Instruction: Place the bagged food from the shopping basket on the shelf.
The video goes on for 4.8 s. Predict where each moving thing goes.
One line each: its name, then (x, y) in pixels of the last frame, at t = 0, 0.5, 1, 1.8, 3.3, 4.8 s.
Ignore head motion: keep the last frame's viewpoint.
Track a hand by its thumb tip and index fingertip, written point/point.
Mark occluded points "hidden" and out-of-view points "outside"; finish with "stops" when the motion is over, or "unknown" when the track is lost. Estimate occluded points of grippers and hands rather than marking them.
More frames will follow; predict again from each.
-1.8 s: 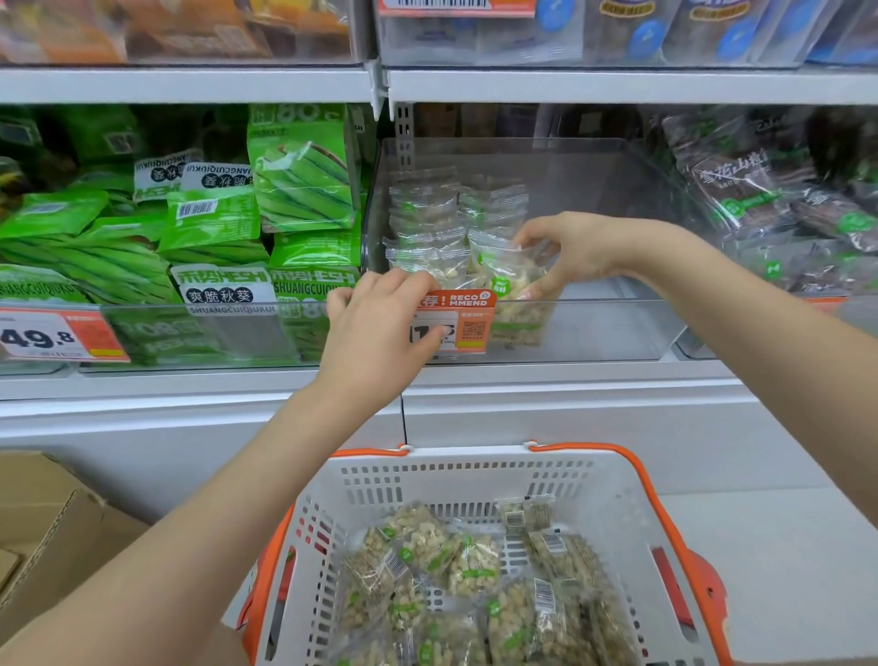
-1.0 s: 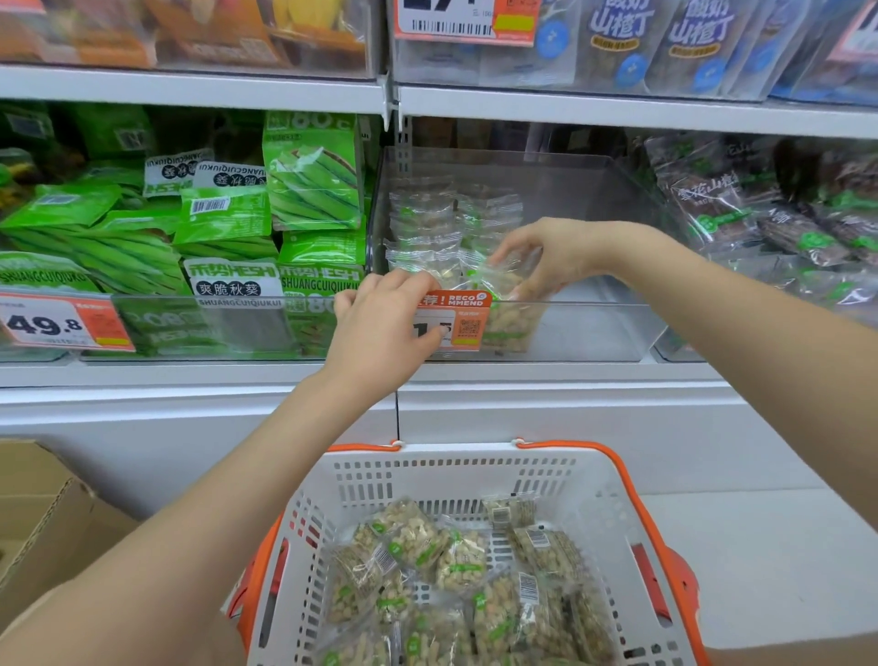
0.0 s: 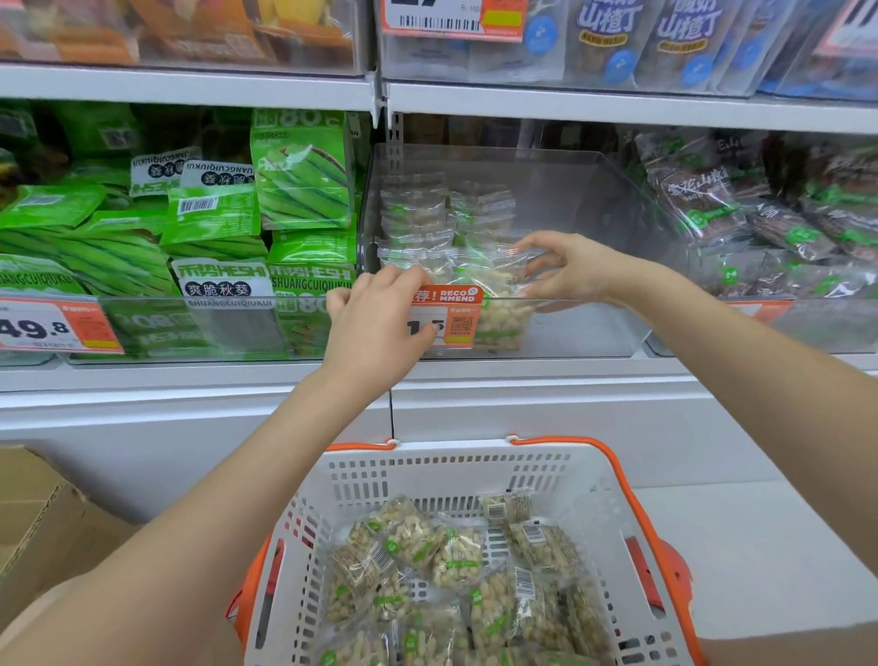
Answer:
clear bag of peanuts: (354, 648) (354, 648) (354, 648) (397, 659) outside hidden
clear bag of peanuts: hidden outside outside outside (485, 608) (585, 195)
left hand: (434, 315)/(426, 281) (420, 375)/(408, 334) (383, 613)/(366, 576) (390, 650)/(373, 611) (487, 604)/(464, 558) (443, 329)/(451, 265)
right hand: (517, 296)/(507, 260) (570, 362)/(604, 328) (547, 653)/(565, 589) outside/(541, 618) (483, 590)/(539, 498) (578, 227)/(607, 166)

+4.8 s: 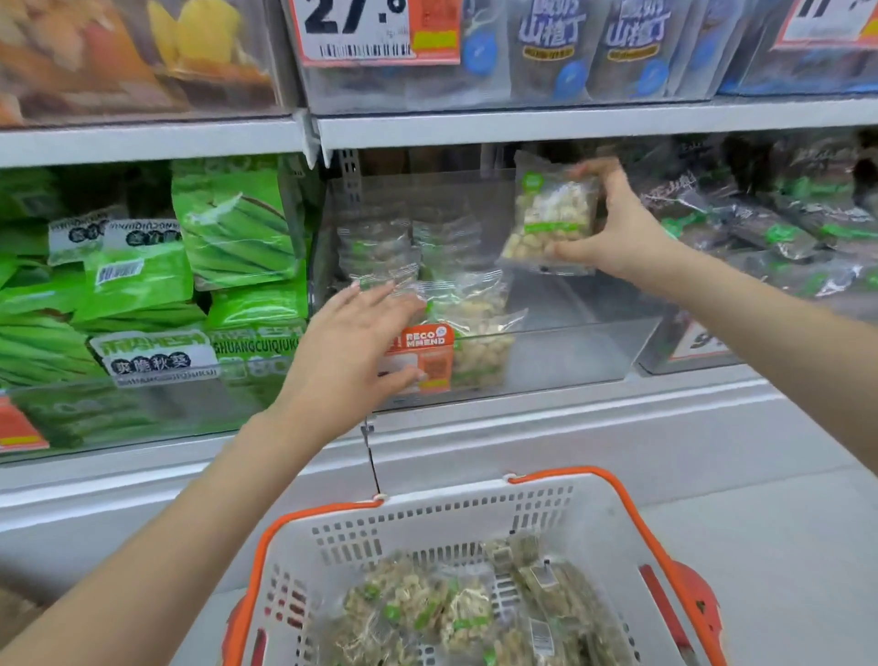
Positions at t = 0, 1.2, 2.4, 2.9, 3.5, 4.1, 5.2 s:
clear bag of peanuts: (551, 216) (499, 239) (504, 240) (509, 249) stops
clear bag of peanuts: outside outside outside outside outside outside (433, 417)
clear bag of peanuts: outside outside outside outside outside outside (474, 434)
left hand: (416, 376)/(417, 305) (425, 372)/(423, 314) (424, 369)/(419, 312) (398, 490)/(381, 456) outside outside (476, 411)/(462, 421)
right hand: (548, 250)/(570, 183) (492, 268)/(507, 206) (502, 274)/(518, 202) (561, 457)/(561, 451) outside outside (491, 414)/(497, 394)

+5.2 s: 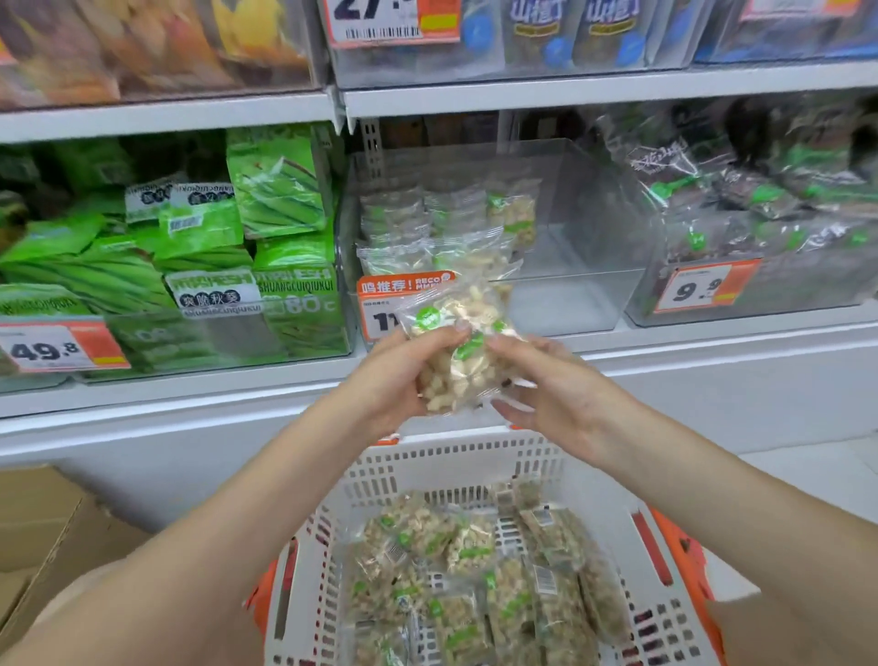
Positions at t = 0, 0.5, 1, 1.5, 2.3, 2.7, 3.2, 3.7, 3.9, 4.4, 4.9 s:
clear bag of peanuts: (469, 357) (465, 341) (464, 334) (577, 171) (516, 218) (518, 220) (522, 229) stops
clear bag of peanuts: (427, 533) (427, 533) (427, 533) (427, 533) (427, 533) (427, 533) (427, 533) (427, 533) (427, 533) (429, 529) (437, 502)
clear bag of peanuts: (551, 531) (551, 531) (551, 531) (551, 531) (551, 531) (551, 531) (551, 531) (551, 531) (551, 531) (544, 528) (531, 511)
left hand: (471, 337)/(460, 346) (492, 360)/(468, 320) (500, 361)/(457, 310) (412, 335)/(405, 275) (420, 342)/(413, 272) (418, 344)/(413, 272) (390, 341)/(399, 305) (380, 537)/(381, 510) (412, 536)/(394, 507) (436, 550)/(419, 526) (443, 503)/(414, 469)
right hand: (482, 336)/(493, 330) (457, 398)/(455, 301) (466, 386)/(463, 302) (561, 197)/(586, 135) (519, 262)/(521, 210) (518, 269)/(522, 206) (587, 244)/(580, 212) (563, 537)/(551, 506) (556, 556)/(555, 515) (549, 541)/(555, 515) (531, 483)/(543, 485)

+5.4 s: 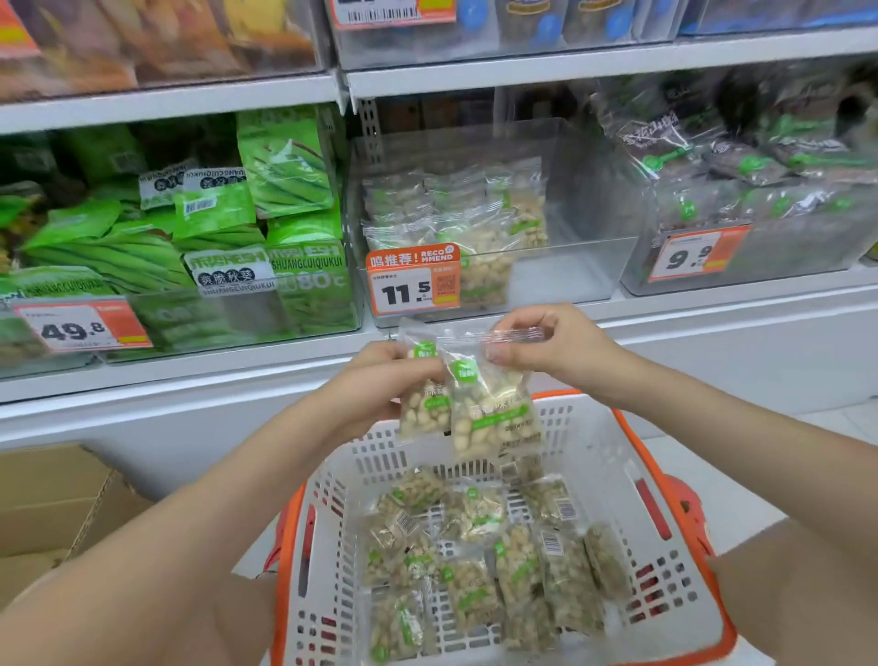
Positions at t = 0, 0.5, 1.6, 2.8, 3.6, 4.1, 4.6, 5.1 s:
clear bag of peanuts: (491, 398) (490, 341) (478, 318) (532, 235) (523, 233) (534, 236) (544, 251) (544, 251)
clear bag of peanuts: (388, 530) (388, 530) (388, 530) (388, 530) (388, 530) (388, 530) (388, 530) (400, 517)
left hand: (447, 380)/(434, 381) (525, 332)/(486, 301) (504, 324)/(471, 295) (430, 302)/(430, 234) (428, 305)/(430, 237) (417, 297)/(424, 241) (425, 442)/(437, 410) (395, 529)/(362, 495)
right hand: (483, 357)/(489, 354) (474, 288)/(487, 287) (472, 354)/(484, 266) (527, 270)/(544, 197) (537, 260)/(538, 194) (533, 246)/(551, 192) (529, 385)/(535, 365) (500, 520)/(509, 495)

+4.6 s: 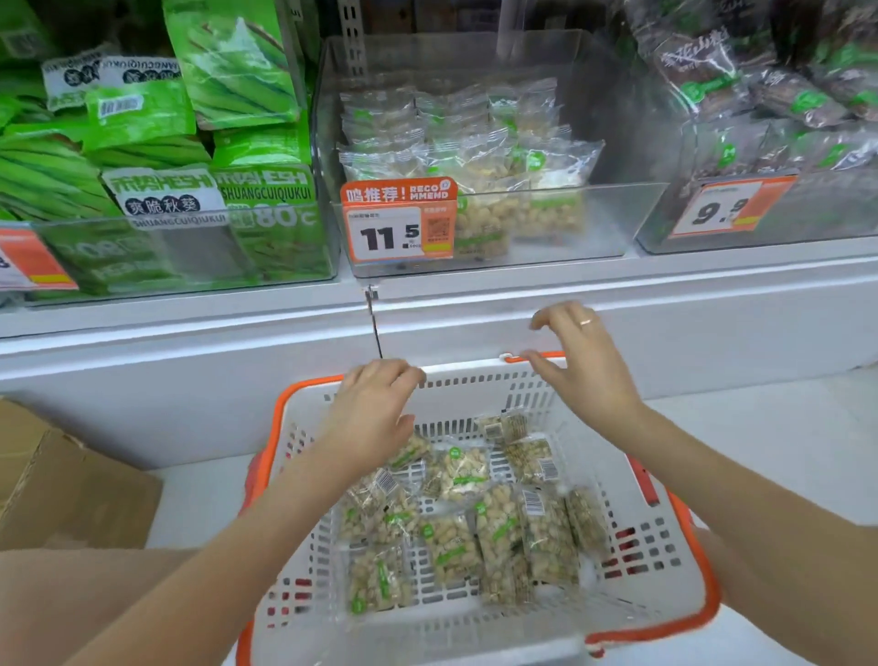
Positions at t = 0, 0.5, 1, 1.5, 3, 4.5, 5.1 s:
clear bag of peanuts: (370, 492) (380, 474) (390, 493) (423, 449) (425, 319) hidden hidden
clear bag of peanuts: (461, 470) (461, 470) (452, 470) (470, 439) (490, 338) (584, 94) (555, 169)
left hand: (408, 410)/(422, 375) (374, 491)/(339, 455) (404, 505)/(368, 495) (404, 448)/(414, 420) (442, 229)/(443, 278) (485, 237)/(456, 213) (479, 240)/(451, 213)
right hand: (527, 351)/(535, 329) (482, 484)/(492, 459) (447, 471)/(476, 470) (471, 422)/(466, 426) (482, 354)/(467, 332) (566, 142)/(585, 54) (573, 181)/(553, 110)

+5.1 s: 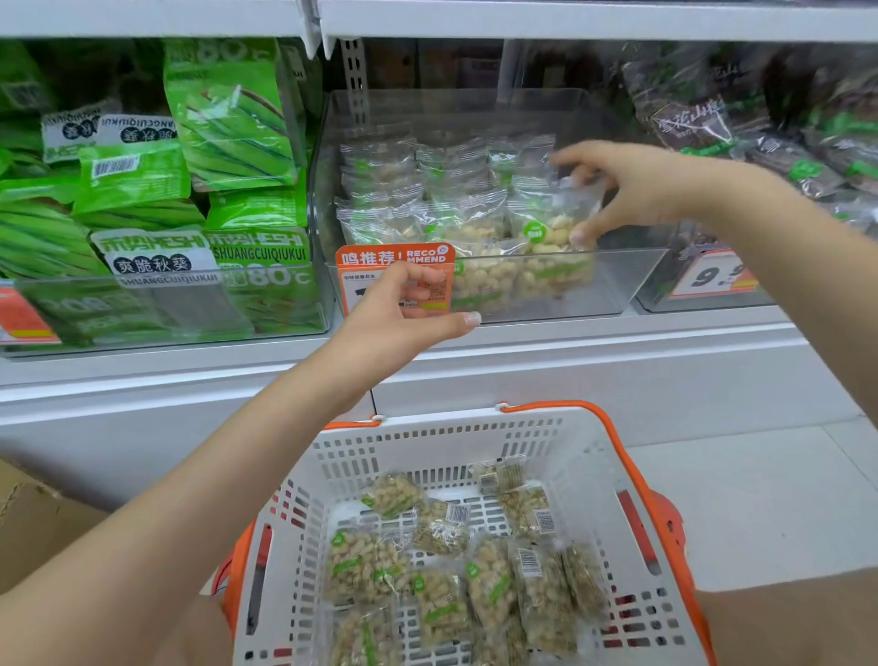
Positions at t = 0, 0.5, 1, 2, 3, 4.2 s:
clear bag of peanuts: (554, 236) (554, 266) stops
left hand: (476, 309)/(448, 276) (475, 313)/(447, 278) (472, 313)/(447, 282) (467, 317)/(445, 288) (451, 328)/(432, 295) (410, 463)/(413, 427)
right hand: (571, 242)/(552, 171) (556, 250)/(532, 209) (518, 206)/(504, 169) (481, 214)/(486, 200) (522, 225)/(517, 230) (522, 464)/(516, 436)

